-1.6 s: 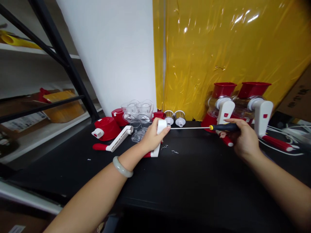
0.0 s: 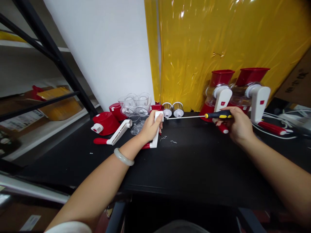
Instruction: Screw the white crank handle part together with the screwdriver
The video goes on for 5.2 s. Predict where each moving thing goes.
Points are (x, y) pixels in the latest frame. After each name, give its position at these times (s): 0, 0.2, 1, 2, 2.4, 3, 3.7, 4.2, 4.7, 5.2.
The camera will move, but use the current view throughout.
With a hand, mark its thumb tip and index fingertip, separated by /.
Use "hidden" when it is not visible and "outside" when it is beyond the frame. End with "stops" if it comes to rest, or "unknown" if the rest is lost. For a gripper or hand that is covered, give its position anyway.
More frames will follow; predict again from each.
right hand: (227, 110)/(223, 111) (227, 107)/(224, 110) (231, 113)/(223, 111) (231, 104)/(221, 116) (232, 114)/(223, 111) (228, 108)/(223, 111) (242, 102)/(224, 115) (230, 109)/(221, 108) (229, 105)/(221, 110) (232, 110)/(223, 111)

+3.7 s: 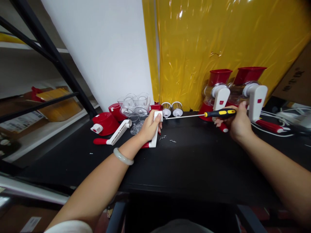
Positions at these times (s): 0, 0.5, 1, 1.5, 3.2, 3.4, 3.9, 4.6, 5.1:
left hand: (161, 113)/(160, 118) (157, 113)/(161, 118) (158, 113)/(161, 118) (158, 112)/(160, 115) (160, 114)/(158, 116) (161, 115)/(159, 116) (163, 116)/(159, 115) (164, 116)/(159, 115) (165, 118)/(159, 116)
right hand: (240, 100)/(222, 113) (228, 107)/(220, 107) (228, 103)/(219, 108) (231, 108)/(221, 109) (228, 102)/(221, 116) (232, 103)/(219, 111) (226, 111)/(221, 109) (225, 103)/(220, 114) (227, 102)/(218, 118)

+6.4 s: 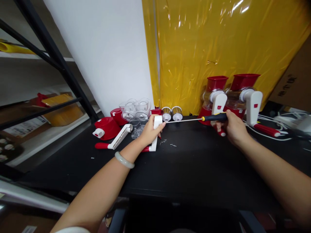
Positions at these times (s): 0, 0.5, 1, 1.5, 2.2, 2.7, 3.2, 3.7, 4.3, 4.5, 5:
right hand: (224, 108)/(218, 120) (227, 106)/(219, 123) (230, 110)/(219, 120) (225, 109)/(218, 121) (229, 113)/(220, 119) (227, 114)/(219, 114) (223, 114)/(218, 113) (223, 109)/(219, 114) (224, 117)/(220, 113) (223, 115)/(221, 113) (224, 109)/(222, 114)

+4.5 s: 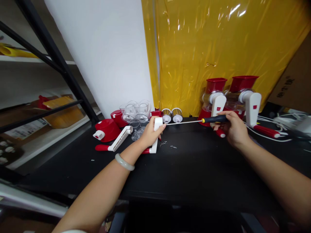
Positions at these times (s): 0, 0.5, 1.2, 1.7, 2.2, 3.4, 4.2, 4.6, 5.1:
left hand: (166, 124)/(161, 122) (166, 124)/(161, 122) (160, 119)/(161, 123) stops
right hand: (223, 116)/(221, 114) (224, 110)/(222, 115) (226, 117)/(220, 114) (223, 110)/(220, 115) (227, 108)/(221, 119) (224, 111)/(220, 115) (225, 114)/(219, 113) (230, 108)/(220, 114) (224, 113)/(220, 113)

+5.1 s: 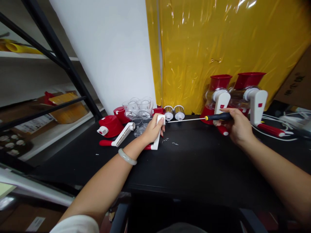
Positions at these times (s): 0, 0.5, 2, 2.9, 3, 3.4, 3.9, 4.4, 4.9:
right hand: (228, 111)/(223, 111) (230, 107)/(222, 114) (234, 107)/(224, 111) (233, 111)/(225, 111) (234, 113)/(225, 111) (234, 113)/(225, 110) (232, 113)/(225, 110) (232, 110)/(228, 108) (230, 107)/(228, 109)

